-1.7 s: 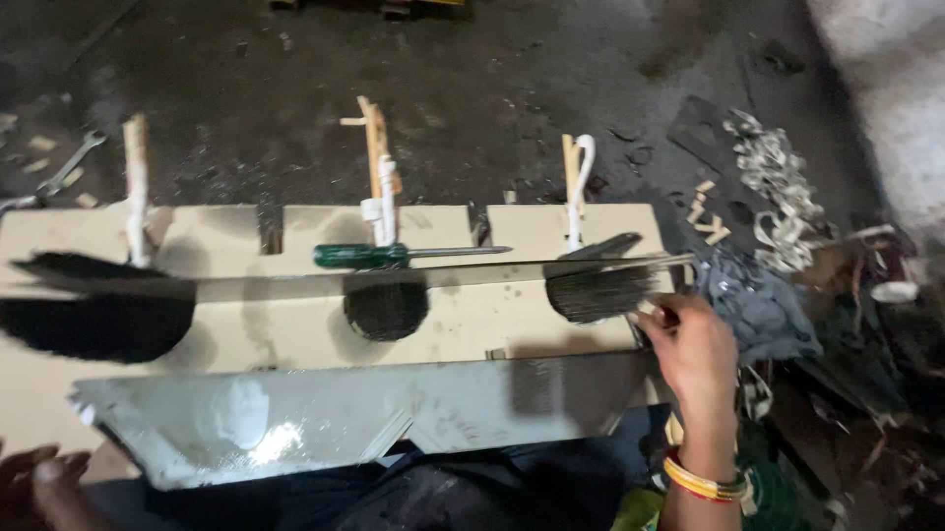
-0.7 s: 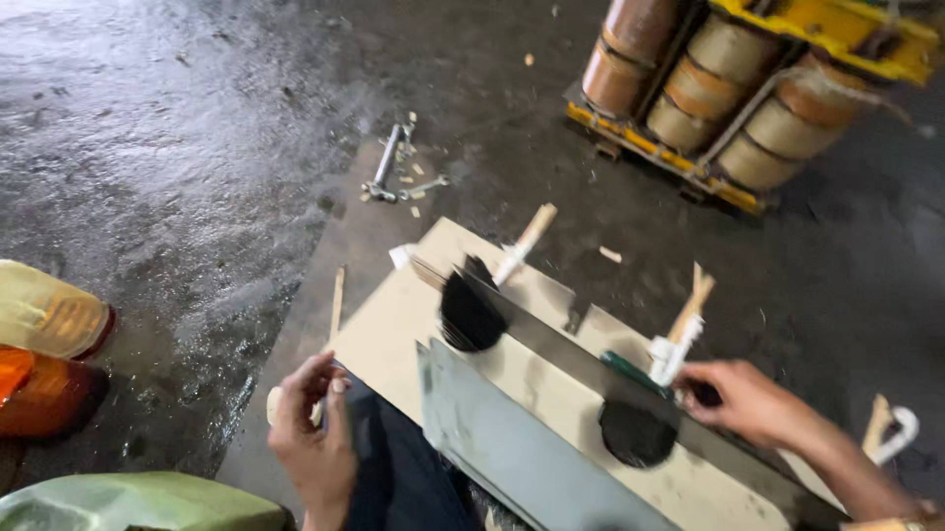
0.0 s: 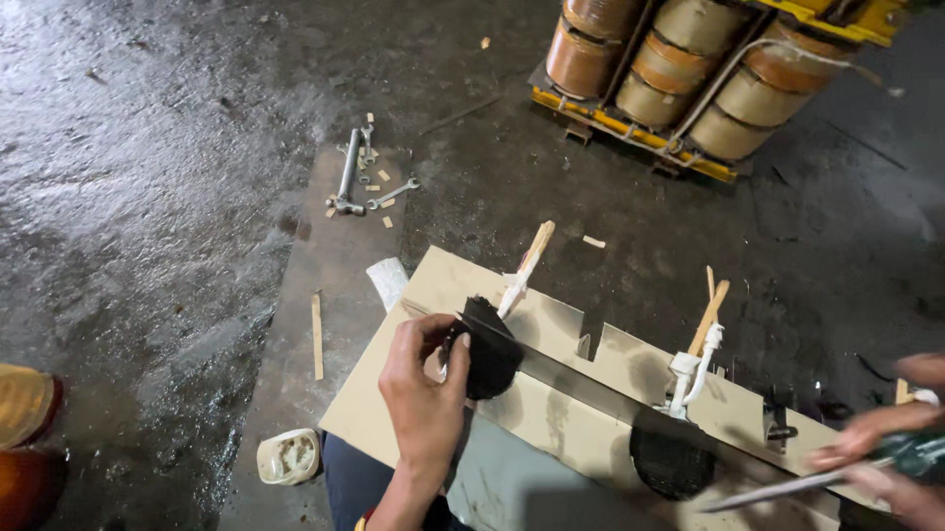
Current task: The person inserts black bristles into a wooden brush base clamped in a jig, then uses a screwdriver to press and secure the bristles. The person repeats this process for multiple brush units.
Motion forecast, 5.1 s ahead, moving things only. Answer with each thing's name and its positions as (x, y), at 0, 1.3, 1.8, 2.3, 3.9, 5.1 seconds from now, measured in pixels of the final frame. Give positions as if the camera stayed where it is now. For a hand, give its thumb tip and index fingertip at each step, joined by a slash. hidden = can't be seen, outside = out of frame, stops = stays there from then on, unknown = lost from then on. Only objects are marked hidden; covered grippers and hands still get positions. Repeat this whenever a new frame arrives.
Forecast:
green-handled screwdriver: (856, 471) (650, 438) (694, 340) (579, 175) (511, 290) (579, 381)
bundle of thin wooden sticks: (418, 310) (418, 310) (418, 310) (418, 310) (256, 203) (440, 332)
left hand: (463, 338)/(448, 319) (438, 332)/(430, 333) (433, 336)/(424, 343) (448, 339)/(435, 346) (261, 243)/(274, 232) (434, 317)/(442, 309)
right hand: (799, 430)/(789, 397) (705, 474)/(653, 452) (651, 402)/(651, 395) (571, 267)/(573, 258) (497, 270)/(516, 258) (587, 289)/(606, 270)

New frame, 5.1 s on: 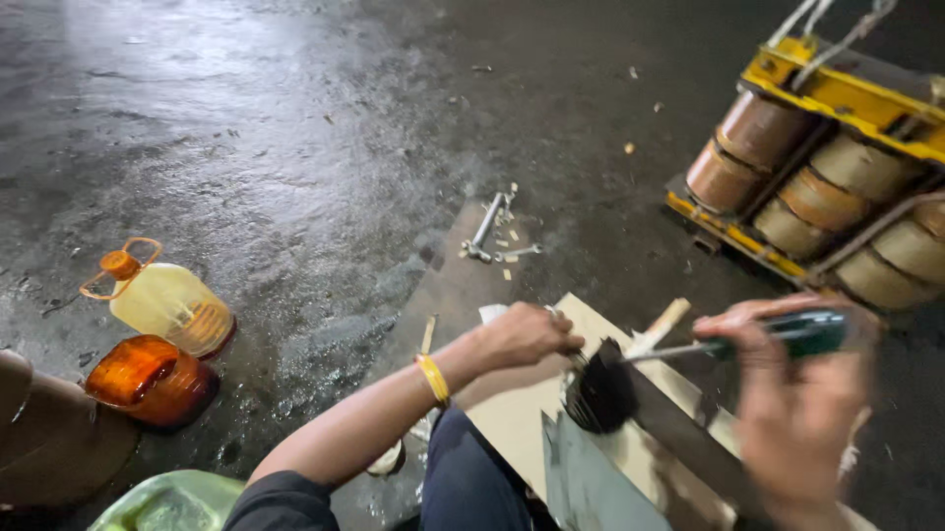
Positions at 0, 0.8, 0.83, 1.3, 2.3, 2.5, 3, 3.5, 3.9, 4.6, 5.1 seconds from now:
green-handled screwdriver: (731, 344) outside outside outside outside outside outside outside outside outside outside
left hand: (560, 345)/(567, 342) outside outside outside outside outside outside outside outside outside outside
right hand: (733, 323)/(753, 312) outside outside outside outside outside outside outside outside outside outside

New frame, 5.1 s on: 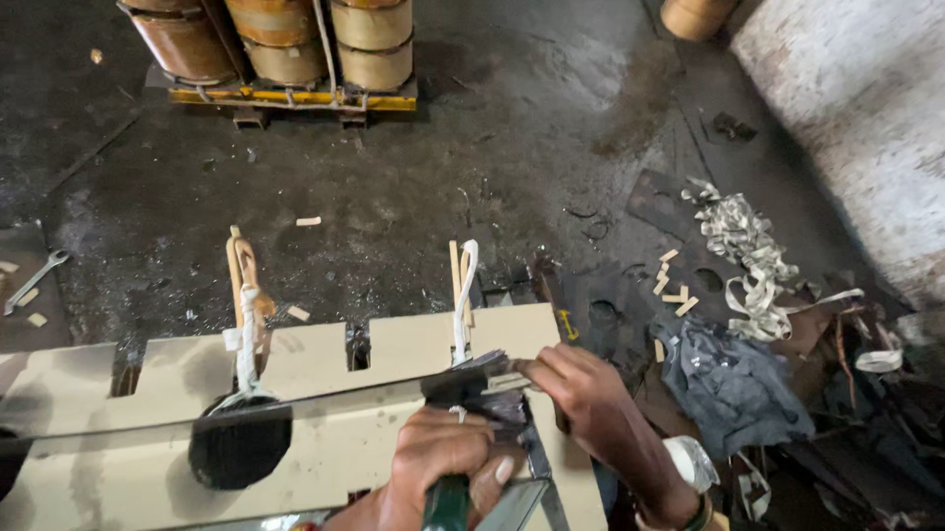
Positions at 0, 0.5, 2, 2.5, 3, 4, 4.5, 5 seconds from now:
green-handled screwdriver: (449, 490) (342, 293) (281, 391) stops
bundle of thin wooden sticks: (511, 379) (504, 399) stops
left hand: (508, 448)/(463, 473) (398, 330)/(368, 294) outside outside outside/(191, 522) outside outside (88, 464)/(63, 444)
right hand: (555, 391)/(524, 369) (528, 392)/(524, 348) outside/(604, 505) outside/(568, 504) outside/(555, 498) outside outside (357, 420)/(344, 398)

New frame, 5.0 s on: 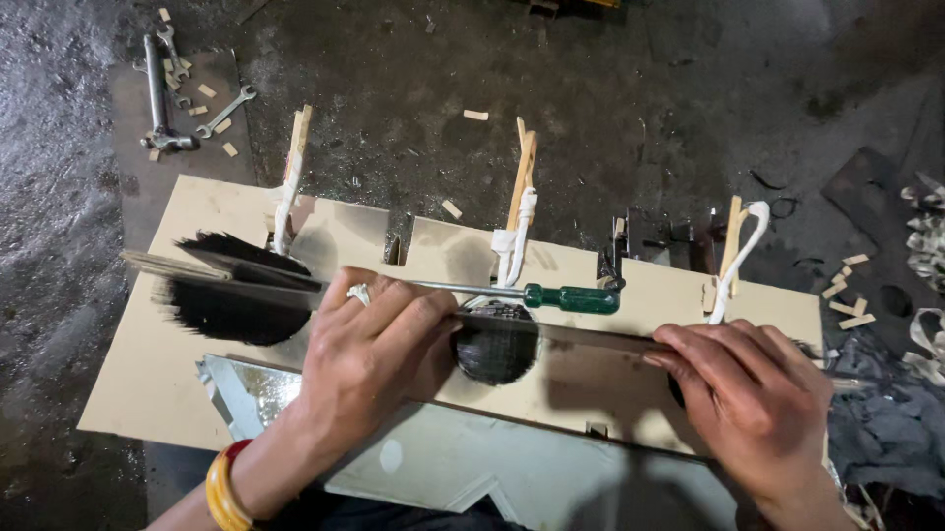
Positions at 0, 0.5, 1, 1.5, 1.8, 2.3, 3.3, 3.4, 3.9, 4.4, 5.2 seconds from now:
left hand: (448, 329)/(448, 306) (451, 326)/(451, 296) (447, 325)/(453, 299) (453, 324)/(453, 310) (453, 331)/(455, 313) (448, 331)/(452, 317) (448, 324)/(437, 324) (446, 321)/(435, 324) (454, 337)/(446, 319) (446, 336)/(443, 321) (456, 343)/(445, 327)
right hand: (665, 360)/(667, 336) (672, 363)/(662, 330) (667, 364)/(657, 330) (649, 354)/(652, 333) (639, 359)/(646, 335) (630, 355)/(655, 352) (627, 354)/(646, 350) (630, 354)/(645, 349) (635, 352)/(640, 347) (637, 353)/(639, 344) (642, 352)/(648, 348)

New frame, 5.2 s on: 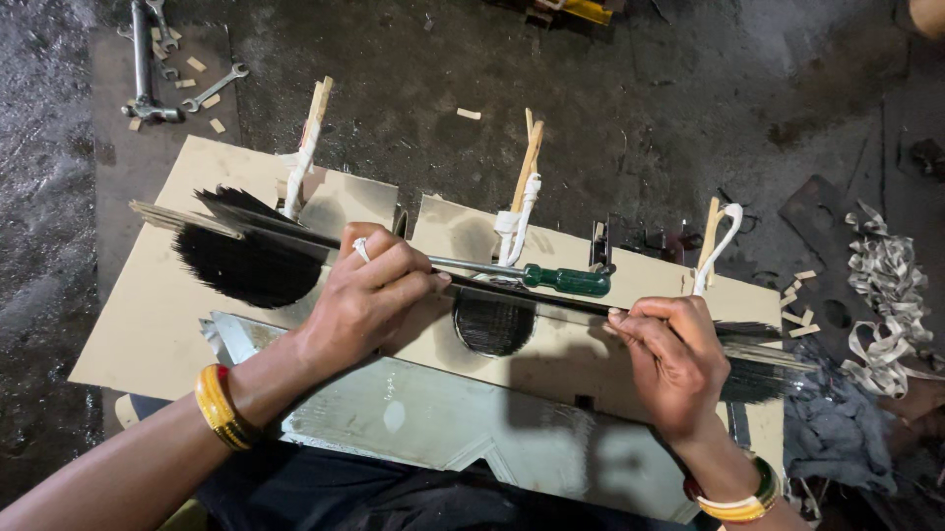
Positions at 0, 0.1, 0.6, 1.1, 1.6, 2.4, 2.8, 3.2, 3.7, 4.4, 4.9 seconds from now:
green-handled screwdriver: (527, 274) (527, 274) (527, 274) (527, 274) (527, 274) (527, 274) (527, 274) (550, 282) (555, 253) outside (156, 79)
left hand: (445, 305)/(437, 286) (446, 307)/(436, 289) (448, 306)/(442, 285) (360, 329)/(372, 270) (321, 277)/(335, 253) (390, 314)/(389, 276) (296, 285)/(274, 245) (249, 242)/(222, 219) (240, 231)/(231, 237) (248, 243)/(225, 263) (254, 250)/(230, 261)
right hand: (616, 322)/(622, 318) (616, 324)/(621, 318) (614, 322)/(618, 317) (642, 336)/(637, 309) (652, 346)/(658, 323) (649, 253)/(653, 220) (658, 282)/(652, 249) (635, 302)/(618, 272) (640, 302)/(632, 269) (278, 35)/(324, 55) (115, 67)/(185, 66)

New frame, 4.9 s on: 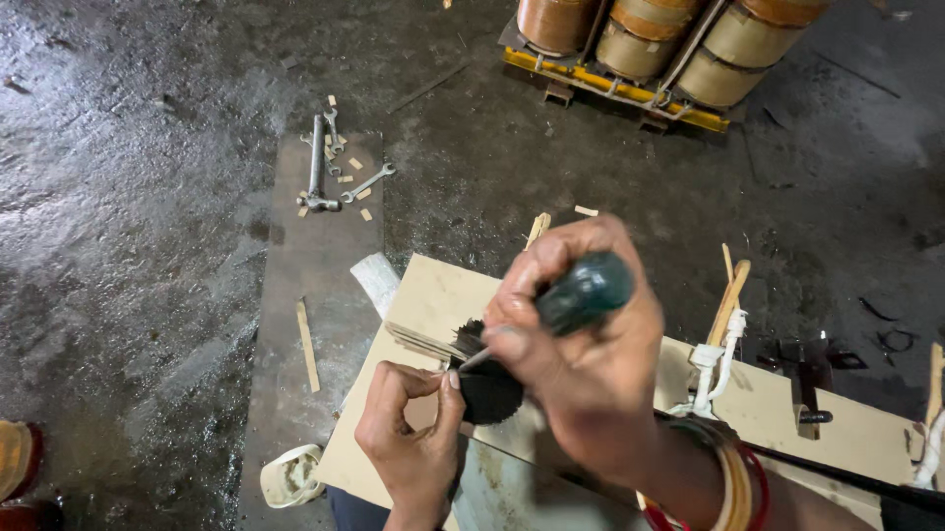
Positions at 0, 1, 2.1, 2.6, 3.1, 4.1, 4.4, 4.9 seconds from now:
green-handled screwdriver: (546, 316) (473, 380) hidden outside outside outside outside outside
bundle of thin wooden sticks: (422, 344) (245, 220) (428, 337) hidden hidden hidden hidden hidden
left hand: (449, 372)/(430, 384) (232, 245)/(242, 290) (409, 332)/(422, 322) outside/(928, 496) outside outside outside outside
right hand: (503, 299)/(534, 280) (445, 298)/(470, 303) (789, 450)/(783, 422) outside outside outside outside outside

